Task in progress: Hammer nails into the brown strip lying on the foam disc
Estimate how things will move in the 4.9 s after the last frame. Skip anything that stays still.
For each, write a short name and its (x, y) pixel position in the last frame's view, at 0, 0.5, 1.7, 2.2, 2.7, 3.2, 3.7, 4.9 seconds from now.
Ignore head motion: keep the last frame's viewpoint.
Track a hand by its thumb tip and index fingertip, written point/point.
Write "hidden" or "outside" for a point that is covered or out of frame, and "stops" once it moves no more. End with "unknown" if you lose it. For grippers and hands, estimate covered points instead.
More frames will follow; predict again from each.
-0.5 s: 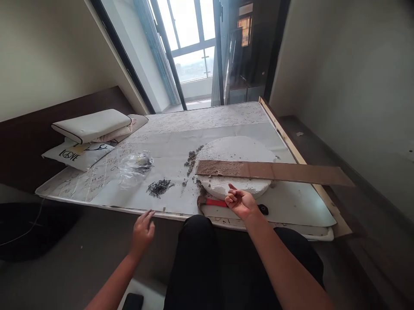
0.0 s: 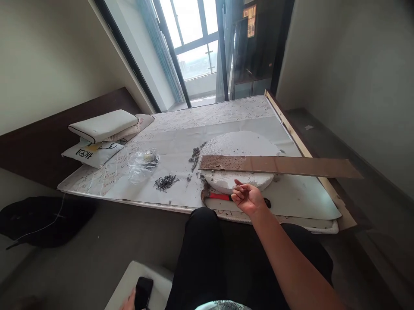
right hand: (239, 188)/(237, 181) (240, 190)/(238, 183) (241, 193)/(239, 185) (228, 192)/(222, 188) unknown

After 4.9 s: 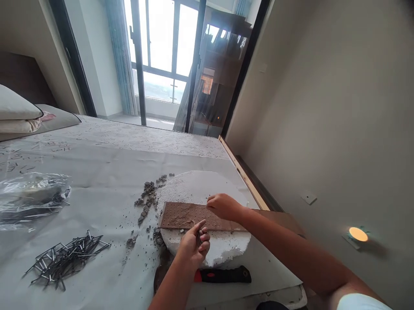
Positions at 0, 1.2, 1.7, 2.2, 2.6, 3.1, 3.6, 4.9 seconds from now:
right hand: (208, 212)/(209, 217) (208, 208)/(213, 206) (208, 210)/(211, 208) (214, 207)/(212, 207) (210, 203)/(208, 204) (209, 219)/(207, 219) (215, 212)/(217, 212) (211, 212)/(215, 210)

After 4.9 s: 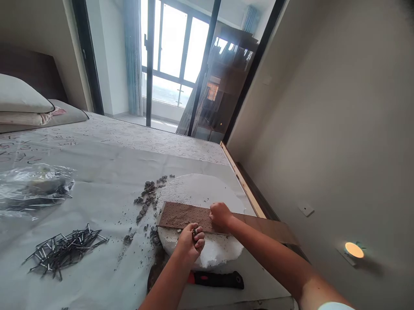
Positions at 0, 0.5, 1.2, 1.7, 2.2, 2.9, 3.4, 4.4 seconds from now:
handful of nails: (195, 233) (194, 233) (200, 242) (197, 238) (196, 237) (200, 240) stops
left hand: (199, 225)/(194, 228) (198, 225)/(193, 229) (203, 227)/(203, 225) (200, 226)/(198, 228) (199, 226)/(196, 228) (202, 227)/(203, 224) (201, 226)/(200, 224) (201, 226)/(199, 225)
right hand: (209, 214)/(212, 213) (213, 214)/(213, 214) (205, 231)/(204, 231) (215, 218)/(217, 217) (215, 218)/(217, 217) (206, 226)/(205, 231) (219, 216)/(221, 217) (217, 216)/(220, 214)

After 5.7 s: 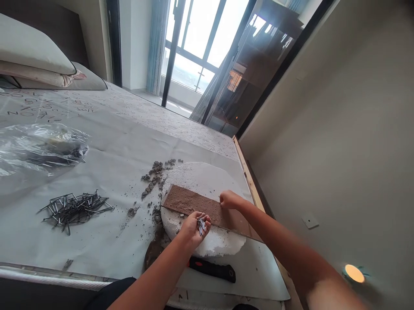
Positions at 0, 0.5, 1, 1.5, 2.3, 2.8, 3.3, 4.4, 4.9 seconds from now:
handful of nails: (202, 224) (202, 224) (201, 224) (201, 224) (201, 224) (201, 224) (202, 224) (208, 262) hidden
right hand: (220, 206)/(222, 203) (225, 208)/(223, 209) (220, 208)/(221, 207) (217, 209)/(222, 208) (221, 209)/(222, 209) (221, 207)/(223, 207) (227, 204)/(224, 206) (231, 260)/(225, 254) (264, 240)/(254, 242)

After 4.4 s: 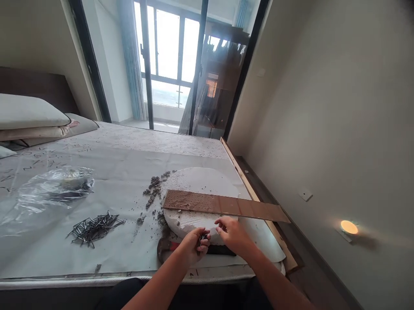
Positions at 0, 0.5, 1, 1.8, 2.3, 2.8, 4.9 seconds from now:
red and black claw hammer: (208, 249) (208, 249) (208, 249) (208, 249) (208, 249) (201, 251) (232, 215)
long brown strip: (225, 205) (225, 205) (225, 202) (215, 197) (210, 202) (213, 206) (213, 206)
right hand: (217, 230)/(213, 228) (249, 215)/(243, 219) (256, 209)/(253, 208) (245, 204)/(243, 204) (241, 209)/(240, 210) (230, 261)/(228, 258) (227, 229)/(236, 233)

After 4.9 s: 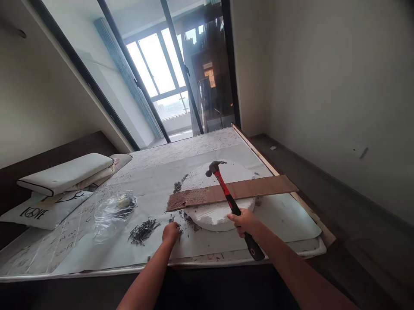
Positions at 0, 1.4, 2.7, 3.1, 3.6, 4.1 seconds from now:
red and black claw hammer: (230, 201) (232, 194) (225, 200) (215, 198) (213, 206) (211, 213)
left hand: (178, 229)/(180, 228) (207, 193)/(207, 197) (208, 195)/(209, 200) (208, 197)/(209, 202) (208, 202)/(210, 203) (186, 194)/(189, 191)
right hand: (224, 215)/(234, 217) (226, 206)/(234, 209) (223, 214)/(234, 217) (229, 217)/(242, 220) unknown

